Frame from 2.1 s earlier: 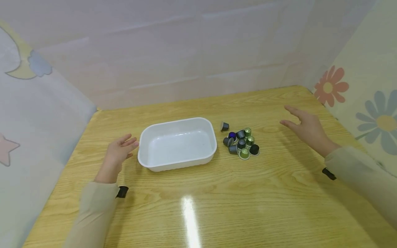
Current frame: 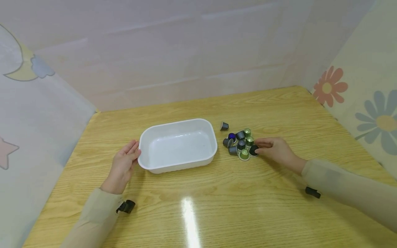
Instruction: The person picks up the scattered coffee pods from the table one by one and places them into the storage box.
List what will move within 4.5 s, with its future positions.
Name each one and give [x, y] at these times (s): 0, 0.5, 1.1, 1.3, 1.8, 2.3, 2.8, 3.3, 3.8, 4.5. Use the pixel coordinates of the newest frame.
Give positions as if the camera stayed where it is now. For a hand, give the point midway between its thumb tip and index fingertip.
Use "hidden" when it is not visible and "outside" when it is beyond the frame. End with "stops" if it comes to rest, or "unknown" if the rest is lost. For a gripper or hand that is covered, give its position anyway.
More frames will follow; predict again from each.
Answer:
black coffee pod: [254, 150] [253, 150] [256, 143] [254, 141] [246, 138] [236, 134] [228, 134] [218, 135] [206, 138] [195, 143]
right hand: [259, 147] [258, 149] [261, 140] [260, 138] [252, 134] [241, 132] [234, 131] [223, 133] [211, 136] [200, 141]

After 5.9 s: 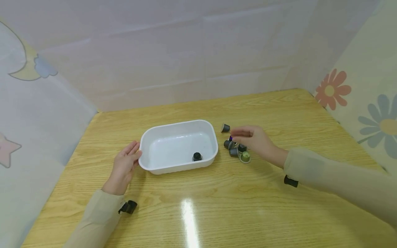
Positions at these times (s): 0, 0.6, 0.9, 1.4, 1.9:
right hand: [237, 135] [249, 144] [250, 148] [247, 154] [247, 154]

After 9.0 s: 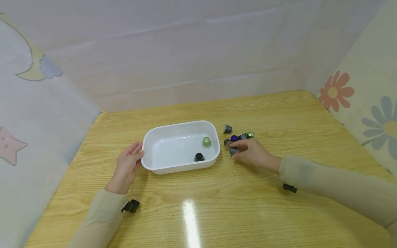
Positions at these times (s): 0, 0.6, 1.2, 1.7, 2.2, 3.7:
gray coffee pod: [234, 152] [233, 143] [228, 137] [219, 135] [208, 133] [189, 134]
right hand: [235, 151] [236, 142] [231, 137] [221, 135] [210, 134] [190, 135]

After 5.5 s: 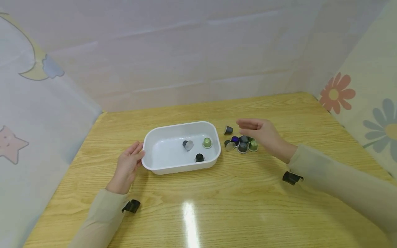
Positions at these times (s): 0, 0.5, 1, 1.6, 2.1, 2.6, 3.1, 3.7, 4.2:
green coffee pod: [253, 145] [253, 145] [253, 145] [253, 145] [252, 146] [252, 146] [254, 143] [249, 139] [237, 137]
right hand: [243, 125] [252, 129] [257, 134] [257, 139] [254, 143] [254, 145] [256, 140] [252, 135] [240, 133]

